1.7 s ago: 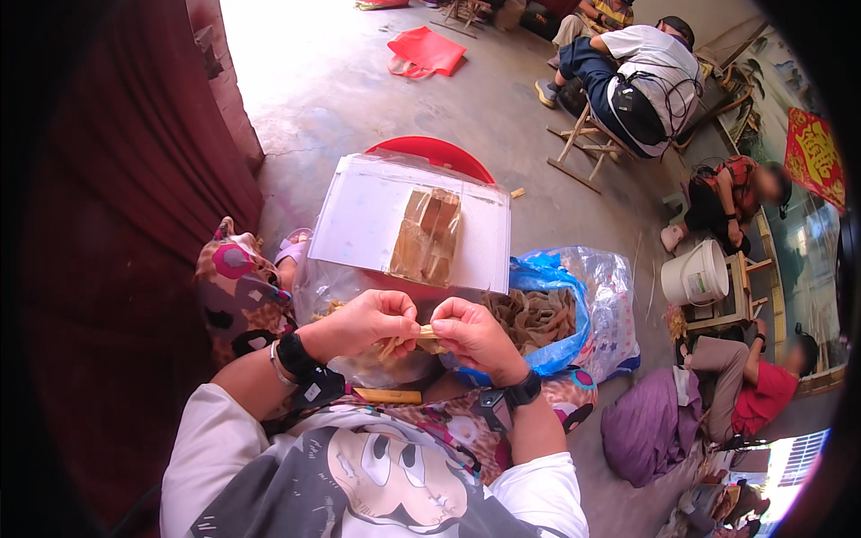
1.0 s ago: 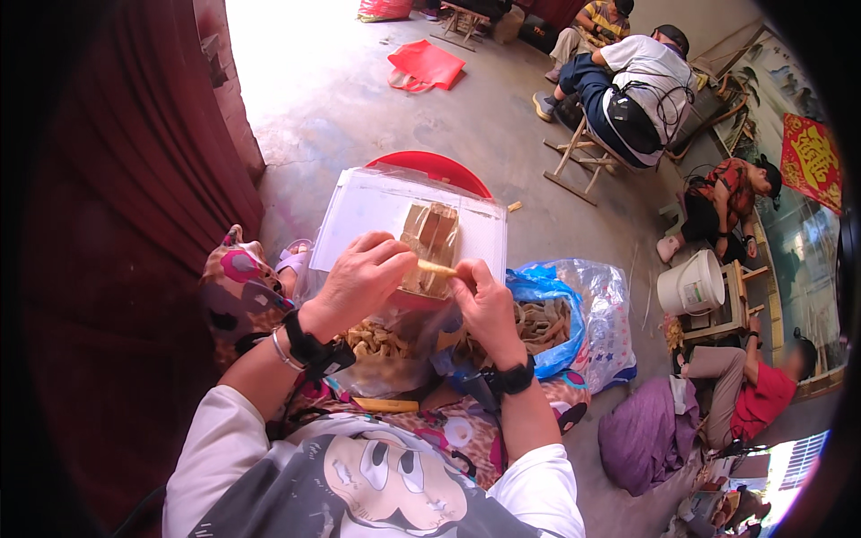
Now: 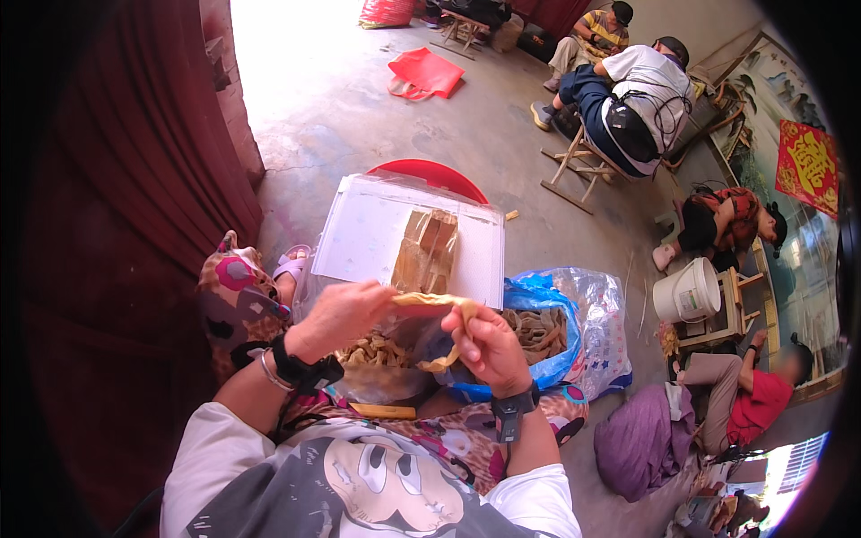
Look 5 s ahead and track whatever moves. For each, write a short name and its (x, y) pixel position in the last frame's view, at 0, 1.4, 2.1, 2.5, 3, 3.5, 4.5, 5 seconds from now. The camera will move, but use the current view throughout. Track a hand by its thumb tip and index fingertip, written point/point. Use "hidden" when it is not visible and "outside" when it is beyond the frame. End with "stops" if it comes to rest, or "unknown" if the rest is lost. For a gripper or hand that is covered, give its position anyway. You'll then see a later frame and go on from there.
yellow tofu skin strip: (455, 307) (421, 335) (429, 336) (432, 344) (405, 362) (418, 344) (414, 336) (408, 347)
left hand: (387, 309)/(393, 302) (412, 334)/(415, 322) (414, 330)/(401, 341) (414, 339)/(397, 353) (417, 341)/(418, 347) (403, 344)/(398, 340) (398, 325)/(417, 313) (404, 349)/(400, 361)
right hand: (467, 326)/(447, 311) (424, 347)/(414, 333) (450, 329)/(439, 331) (455, 330)/(453, 327) (428, 345)/(426, 341) (436, 340)/(432, 335) (418, 331)/(412, 313) (415, 348)/(407, 321)

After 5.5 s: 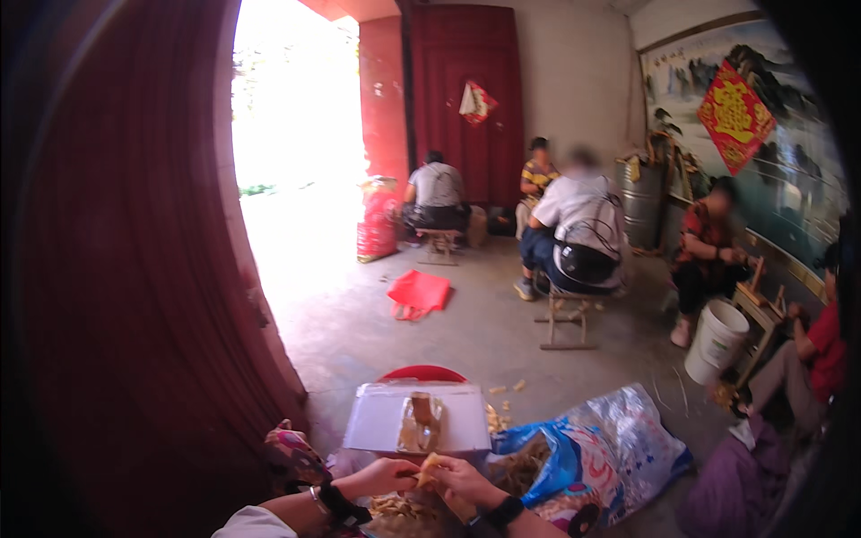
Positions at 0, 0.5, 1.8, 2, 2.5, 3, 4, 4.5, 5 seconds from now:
yellow tofu skin strip: (429, 471) (441, 483) (423, 478) (425, 474) (419, 480) (424, 470) (429, 474) (428, 487) (458, 447)
left hand: (414, 481)/(420, 474) (428, 477)/(428, 470) (423, 481)/(420, 475) (416, 472)/(416, 466) (410, 477)/(414, 472) (429, 485)/(428, 481) (398, 452)/(403, 463) (398, 482)/(398, 479) (418, 483)/(423, 479)
right hand: (428, 466)/(420, 469) (433, 462)/(425, 466) (424, 481)/(424, 470) (429, 476)/(426, 470) (425, 483)/(425, 477) (434, 472)/(423, 469) (444, 471)/(443, 479) (440, 479)/(435, 489) (450, 456)/(440, 444)

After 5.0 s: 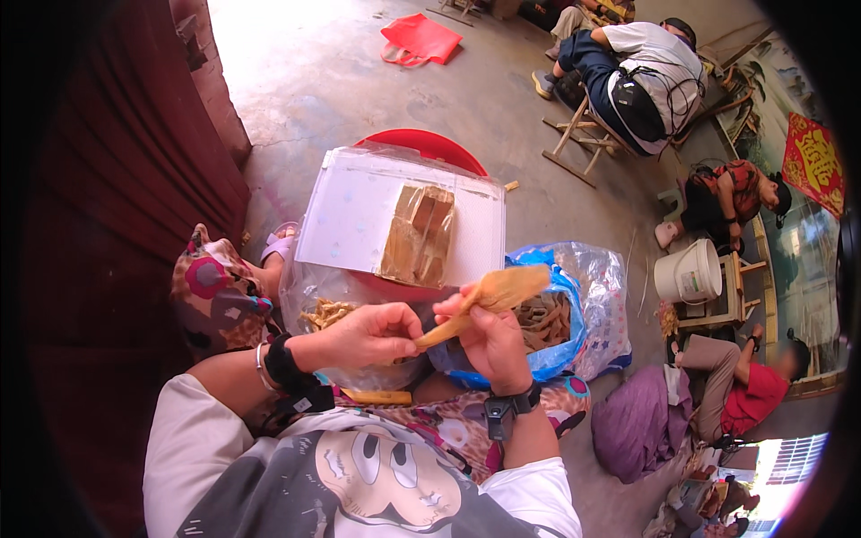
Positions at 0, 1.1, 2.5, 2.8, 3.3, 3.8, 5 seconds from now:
yellow tofu skin strip: (482, 303) (403, 304) (441, 311) (425, 309) (436, 329) (421, 331) (428, 319)
left hand: (413, 344)/(418, 336) (402, 310)/(410, 295) (389, 310)/(401, 293) (419, 337)/(412, 356) (418, 336)/(431, 319) (406, 335)/(415, 324) (416, 332)/(412, 320)
right hand: (468, 315)/(456, 287) (412, 338)/(419, 304) (477, 311)/(455, 329) (436, 327)/(425, 307) (440, 321)/(425, 320) (424, 330)/(418, 312) (432, 326)/(414, 314)

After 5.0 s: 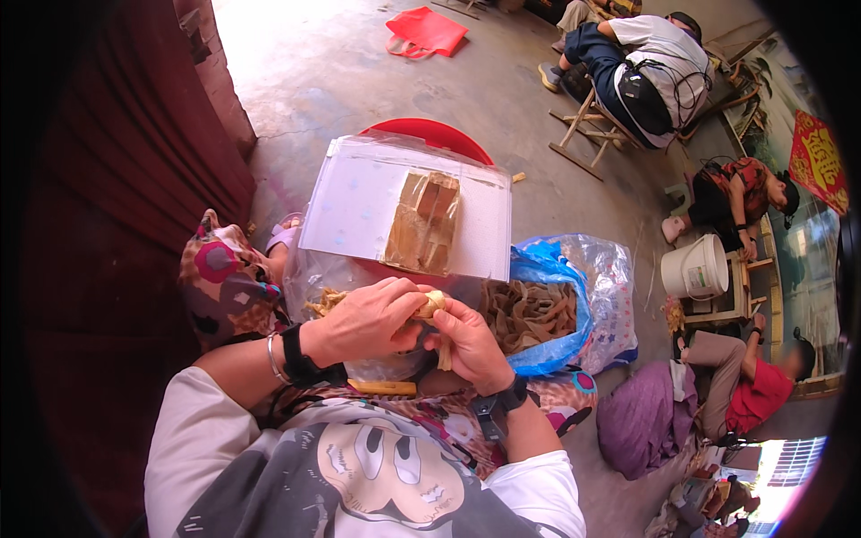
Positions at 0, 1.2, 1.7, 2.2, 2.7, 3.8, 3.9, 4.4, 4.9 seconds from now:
yellow tofu skin strip: (433, 307) (401, 341) (423, 308) (438, 237) (452, 299) hidden hidden hidden hidden
left hand: (421, 320)/(417, 307) (419, 332)/(410, 335) (402, 305)/(397, 299) (399, 248)/(415, 230) (385, 249)/(401, 244) (116, 489)/(139, 510) (113, 486)/(135, 508) (288, 396)/(316, 427) (205, 366)/(244, 419)
right hand: (437, 314)/(419, 302) (423, 341)/(419, 346) (439, 311)/(435, 309) (456, 250)/(457, 238) (469, 285)/(450, 284) (497, 316)/(503, 314) (505, 317)/(510, 315) (522, 315)/(527, 315) (509, 304)/(514, 311)

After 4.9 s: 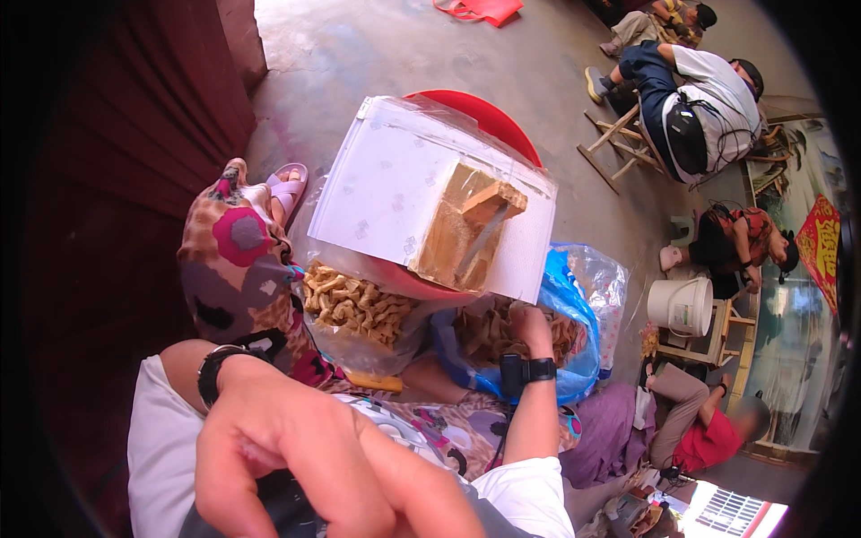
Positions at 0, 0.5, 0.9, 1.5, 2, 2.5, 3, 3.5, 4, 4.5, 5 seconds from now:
long yellow tofu skin strip: hidden (632, 416) (514, 439) (280, 444) (610, 377) (475, 370) (465, 361) (442, 331) (463, 331) (440, 331) (457, 323)
left hand: outside (471, 449)/(480, 435) (503, 440)/(540, 408) unknown
right hand: (513, 311)/(515, 318) (691, 415)/(670, 395) (590, 444)/(525, 444) (595, 311)/(586, 304) (652, 392)/(662, 369) (485, 382)/(480, 366) (466, 383)/(449, 352) (446, 344)/(441, 323) (471, 326)/(452, 318) (447, 335)/(450, 316) (469, 330)/(450, 320)

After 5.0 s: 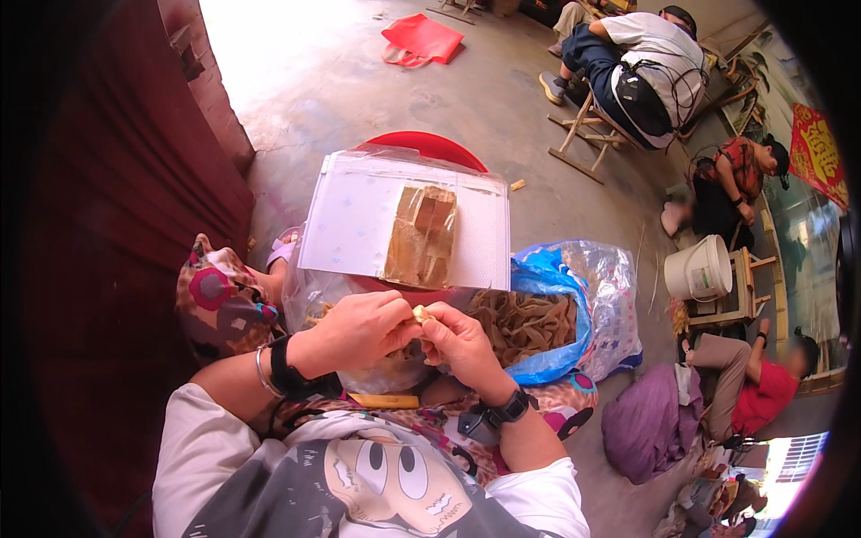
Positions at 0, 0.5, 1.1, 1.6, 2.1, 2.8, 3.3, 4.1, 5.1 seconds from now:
long yellow tofu skin strip: (421, 316) (432, 329) (414, 329) (472, 300) (439, 330) (415, 328) (428, 264) (451, 306) (429, 329)
left hand: (411, 329)/(406, 320) (408, 330)/(393, 338) (402, 305)/(400, 314) (336, 257)/(326, 222) (387, 284)/(387, 287) (400, 327)/(393, 327) (387, 271)/(399, 256) (362, 278)/(377, 269) (405, 337)/(417, 315)
right hand: (432, 319)/(417, 317) (458, 299)/(460, 304) (457, 304)/(467, 298) (497, 291)/(506, 272) (468, 307)/(470, 296) (433, 306)/(445, 311) (454, 280)/(459, 272) (451, 303)/(448, 319) (430, 324)/(415, 314)

